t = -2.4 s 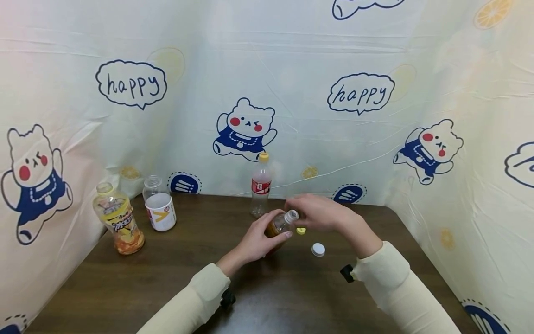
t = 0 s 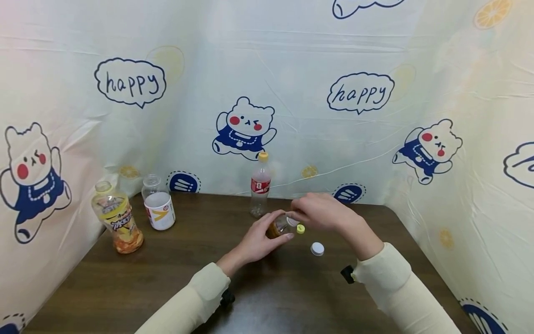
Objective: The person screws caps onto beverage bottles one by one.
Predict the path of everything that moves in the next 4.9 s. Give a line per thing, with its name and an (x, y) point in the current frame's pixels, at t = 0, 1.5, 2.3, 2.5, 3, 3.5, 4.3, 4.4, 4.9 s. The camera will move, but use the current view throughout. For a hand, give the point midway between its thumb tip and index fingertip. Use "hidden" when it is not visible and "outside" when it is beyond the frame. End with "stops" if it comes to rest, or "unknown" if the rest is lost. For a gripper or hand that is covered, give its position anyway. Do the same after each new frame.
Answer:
amber tea bottle with red label: (277, 230) (269, 230) (241, 212) (238, 208) (233, 199) stops
small white bottle cap: (293, 219) (283, 215) (245, 188) (240, 184) (230, 175) stops
left hand: (281, 223) (273, 221) (236, 195) (230, 192) (222, 182) (221, 182) (178, 181) (172, 179) (152, 177)
right hand: (282, 220) (282, 221) (301, 229) (304, 235) (307, 246) (307, 246) (304, 251) stops

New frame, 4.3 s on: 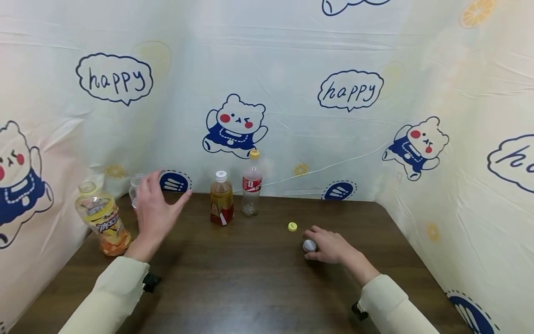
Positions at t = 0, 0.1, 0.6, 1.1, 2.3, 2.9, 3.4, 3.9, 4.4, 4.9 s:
clear bottle with white label: (139, 195) (139, 195) (139, 195) (147, 204) (186, 214) (214, 220) (224, 226) (238, 227) (250, 226) (261, 230)
wide white bottle cap: (310, 246) (310, 246) (310, 246) (310, 246) (307, 245) (306, 239) (306, 231) (299, 224) (295, 217) (287, 204)
left hand: (167, 181) (160, 179) (139, 177) (135, 184) (182, 193) (212, 201) (223, 207) (237, 208) (251, 210) (263, 215)
right hand: (296, 249) (296, 248) (295, 247) (293, 250) (295, 248) (294, 242) (295, 234) (285, 224) (285, 220) (274, 208)

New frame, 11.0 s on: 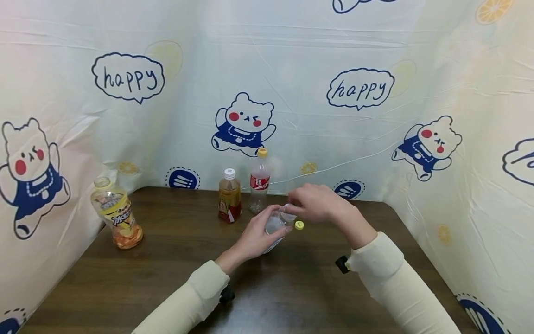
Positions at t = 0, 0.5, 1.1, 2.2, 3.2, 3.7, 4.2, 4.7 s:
clear bottle with white label: (275, 229) (275, 229) (274, 229) (273, 229) (273, 229) (271, 228) (259, 212) (255, 211)
wide white bottle cap: (288, 211) (288, 210) (288, 210) (287, 210) (286, 210) (285, 208) (261, 189) (256, 187)
left hand: (279, 218) (278, 218) (278, 217) (277, 217) (276, 217) (274, 215) (254, 195) (250, 193)
right hand: (278, 212) (272, 213) (276, 215) (275, 214) (274, 215) (275, 213) (285, 217) (290, 221)

